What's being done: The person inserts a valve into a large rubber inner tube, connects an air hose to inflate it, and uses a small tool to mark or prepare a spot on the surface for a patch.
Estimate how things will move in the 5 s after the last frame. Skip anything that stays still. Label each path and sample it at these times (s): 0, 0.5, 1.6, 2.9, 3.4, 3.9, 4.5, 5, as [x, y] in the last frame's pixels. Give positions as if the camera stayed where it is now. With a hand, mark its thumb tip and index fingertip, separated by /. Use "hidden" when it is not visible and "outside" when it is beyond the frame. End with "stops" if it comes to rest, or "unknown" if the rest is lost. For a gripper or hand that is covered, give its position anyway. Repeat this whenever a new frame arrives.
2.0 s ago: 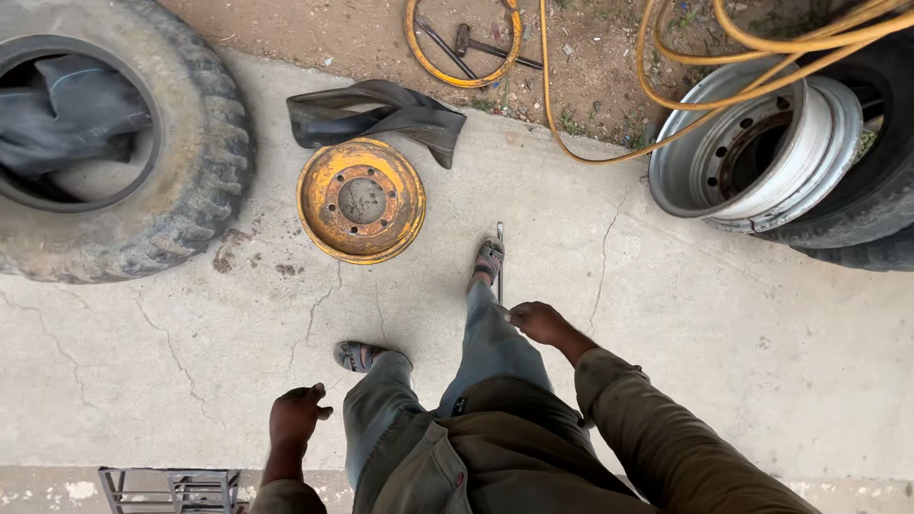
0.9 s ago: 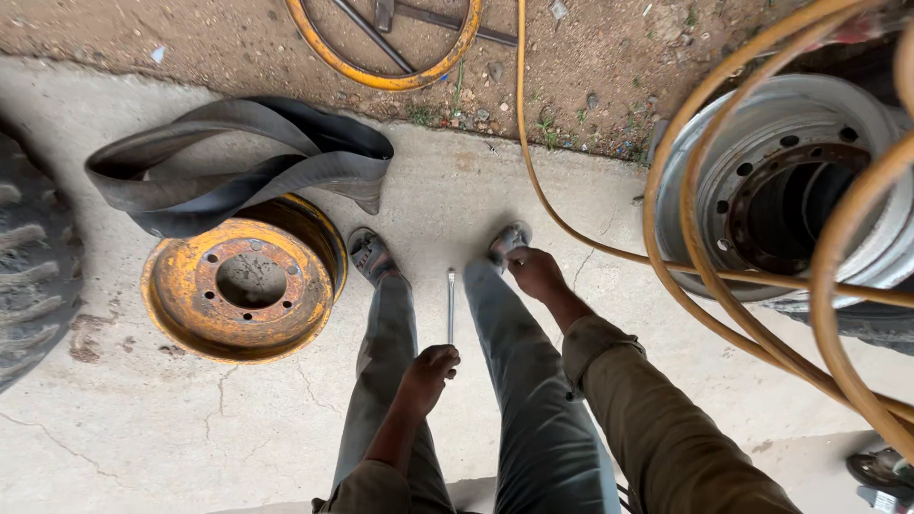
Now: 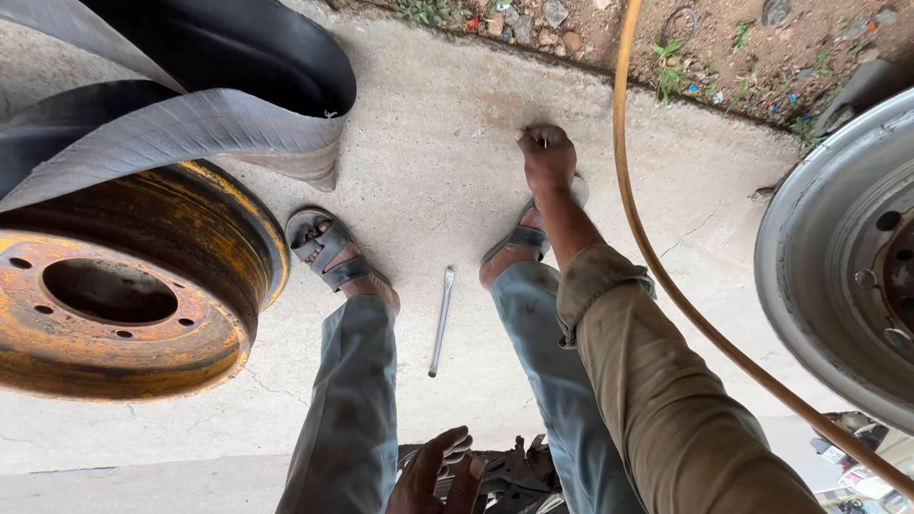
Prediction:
yellow air hose: [657, 271] [657, 271] hidden hidden hidden hidden outside outside
left hand: [479, 457]/[462, 424] [345, 453]/[378, 412] unknown
right hand: [523, 133]/[532, 137] [396, 449]/[411, 438] unknown

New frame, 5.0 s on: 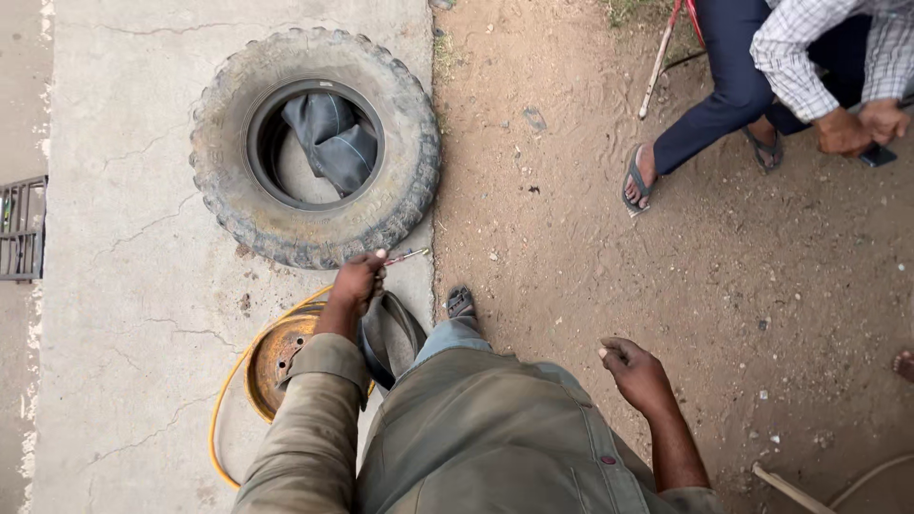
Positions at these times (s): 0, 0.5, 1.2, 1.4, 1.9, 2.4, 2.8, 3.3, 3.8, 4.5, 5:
black rubber inner tube: [331, 140] [331, 140] [331, 140] [331, 140] [331, 140] [339, 137] [344, 132] [349, 125] [345, 121] [339, 126] [347, 126]
yellow air hose: [250, 350] [301, 364] stops
small metal valve tool: hidden [375, 245] [335, 263] [298, 253] hidden hidden hidden hidden hidden hidden hidden
left hand: [380, 253]/[383, 257] [369, 228]/[369, 216] [325, 254]/[320, 245] [288, 240]/[287, 230] [295, 164]/[306, 169] [300, 123]/[294, 148] [307, 115]/[310, 133] [313, 120]/[315, 130] [306, 120]/[309, 130] [290, 122]/[303, 146] [301, 113]/[316, 136]
right hand: [604, 355]/[608, 345] [574, 157]/[574, 155] [428, 146]/[430, 145] [377, 165]/[380, 164] [347, 124]/[356, 128] [325, 98]/[354, 115] [327, 97]/[344, 114] [340, 100]/[346, 107] [345, 100]/[354, 109] [325, 83]/[344, 100] [328, 90]/[343, 102]

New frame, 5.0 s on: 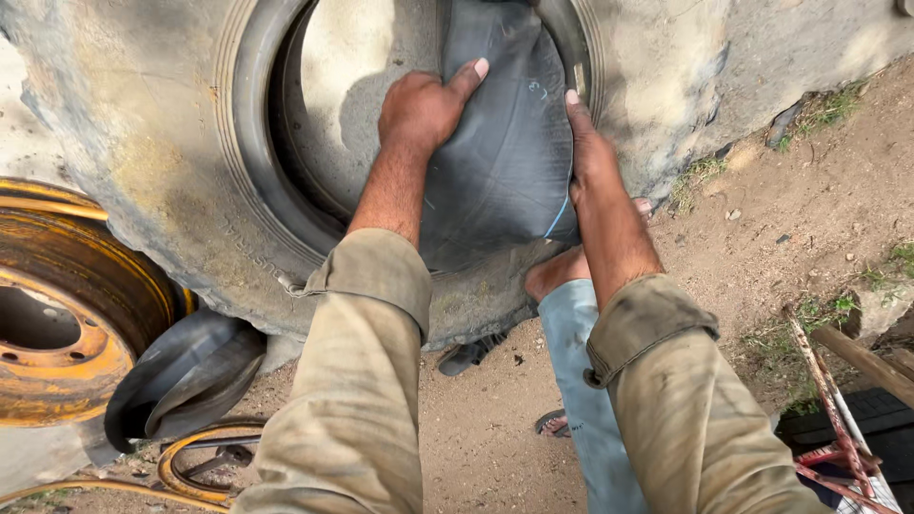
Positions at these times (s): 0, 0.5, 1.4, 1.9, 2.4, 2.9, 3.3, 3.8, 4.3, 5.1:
black rubber inner tube: [500, 150] [498, 181] [482, 154] [486, 138] [501, 194] [525, 301] [524, 335] [511, 239] [553, 195] [845, 396]
left hand: [483, 60]/[443, 98] [437, 179]/[416, 196] [408, 196]/[391, 222] [438, 138]/[395, 206] [423, 210]/[405, 224] [470, 436]/[455, 433] [476, 474]/[438, 446] [405, 364]/[404, 383] [504, 179]/[483, 231] outside
right hand: [570, 86]/[552, 102] [573, 233]/[624, 224] [580, 209]/[569, 211] [563, 111]/[539, 159] [577, 180]/[547, 174] [649, 482]/[635, 422] [657, 488]/[649, 401] [627, 161]/[611, 174] [575, 115]/[534, 144] outside

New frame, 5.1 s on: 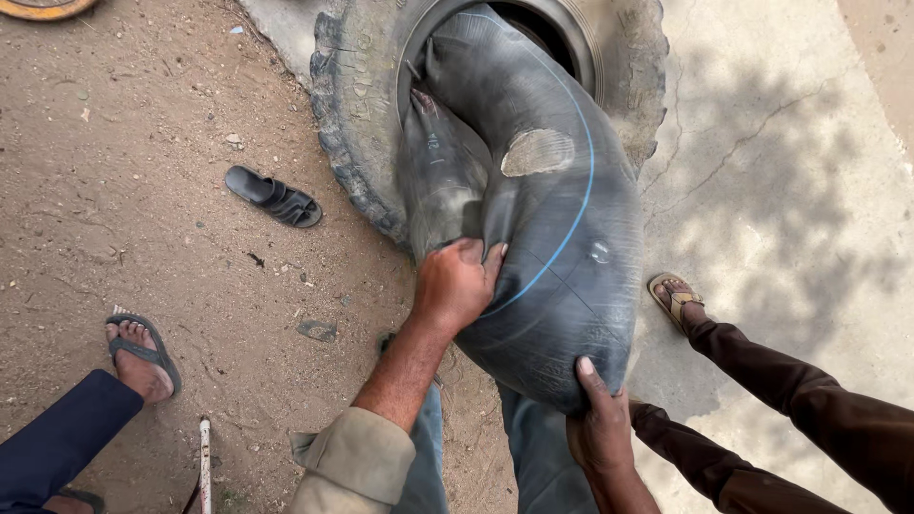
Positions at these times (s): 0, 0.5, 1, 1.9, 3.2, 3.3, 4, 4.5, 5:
black rubber inner tube: [536, 214] [503, 223] [485, 218] [565, 242] [492, 71] stops
small metal valve tool: hidden hidden [429, 201] hidden hidden hidden outside outside outside
left hand: [499, 243]/[480, 259] [464, 210]/[453, 228] [452, 188]/[436, 204] [407, 350]/[411, 346] [353, 351]/[360, 366] [273, 370]/[282, 379] outside outside outside
right hand: [583, 353]/[574, 332] [618, 209]/[575, 232] [589, 163]/[563, 166] [591, 463]/[584, 425] [694, 162]/[696, 154] [572, 200]/[569, 204] outside outside outside

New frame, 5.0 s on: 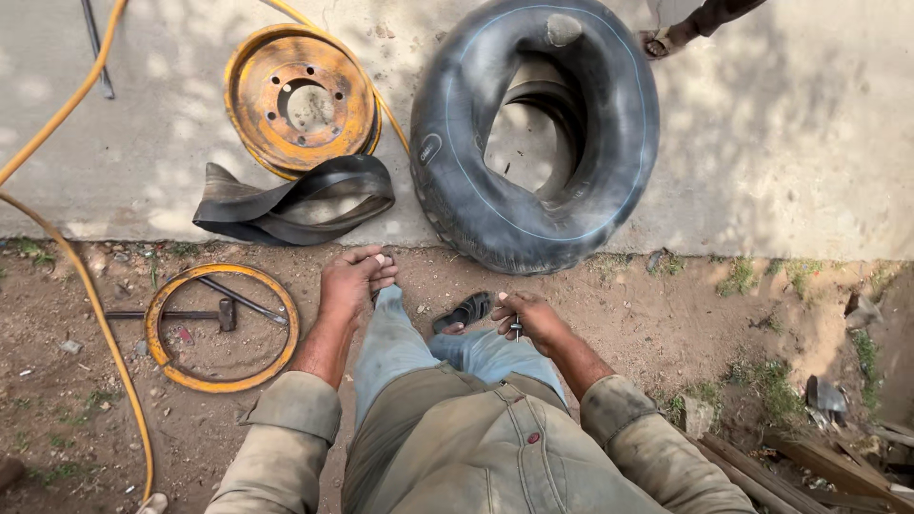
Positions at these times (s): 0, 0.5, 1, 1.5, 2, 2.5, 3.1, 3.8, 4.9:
black rubber inner tube: [536, 136] [536, 136] [536, 136] [521, 178] [524, 155] [530, 146] [531, 141] stops
small metal valve tool: [516, 327] [520, 348] hidden hidden hidden hidden hidden [554, 221] [534, 180]
tiny valve core: hidden [448, 228] hidden hidden hidden hidden hidden [519, 189] [525, 178]
left hand: [382, 257]/[383, 249] [447, 226]/[449, 223] [500, 209]/[497, 210] [506, 182]/[505, 176] [499, 188]/[498, 183] [526, 167]/[524, 165] [528, 172]/[525, 170] [519, 191]/[522, 183] [523, 178]/[525, 172]
right hand: [506, 296]/[501, 306] [518, 314]/[507, 321] [547, 290]/[546, 294] [544, 224]/[552, 216] [546, 226]/[553, 217] [546, 232]/[550, 229] [547, 233]/[551, 231] [557, 224]/[566, 208] [540, 175]/[547, 163]

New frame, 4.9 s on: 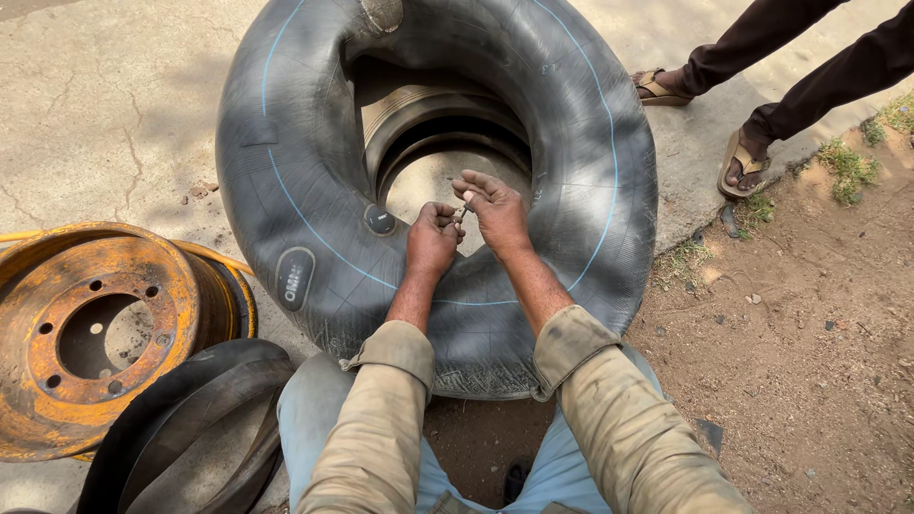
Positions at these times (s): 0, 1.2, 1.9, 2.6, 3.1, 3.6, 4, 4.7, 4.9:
black rubber inner tube: [436, 178] [438, 178] [438, 181] [440, 184] [444, 183] [446, 184] [443, 186] [457, 187] [457, 187]
yellow air hose: [207, 253] [207, 253] [207, 253] [207, 253] [207, 253] [207, 253] [207, 253] [221, 260] [226, 259]
small metal valve tool: [464, 210] [459, 216] hidden hidden hidden hidden [444, 222] [465, 209] [438, 208]
left hand: [453, 224]/[451, 213] [457, 221]/[456, 221] [454, 223]/[453, 223] [452, 224]/[451, 223] [450, 224]/[452, 225] [452, 226]/[455, 223] [450, 228]/[456, 224] [271, 287]/[265, 288] [292, 300]/[285, 285]
right hand: [467, 195]/[466, 173] [458, 207]/[465, 207] [445, 211]/[461, 220] [444, 212]/[462, 222] [441, 218]/[455, 212] [446, 217]/[460, 220] [442, 222]/[458, 219] [448, 210]/[465, 221] [435, 189]/[446, 197]

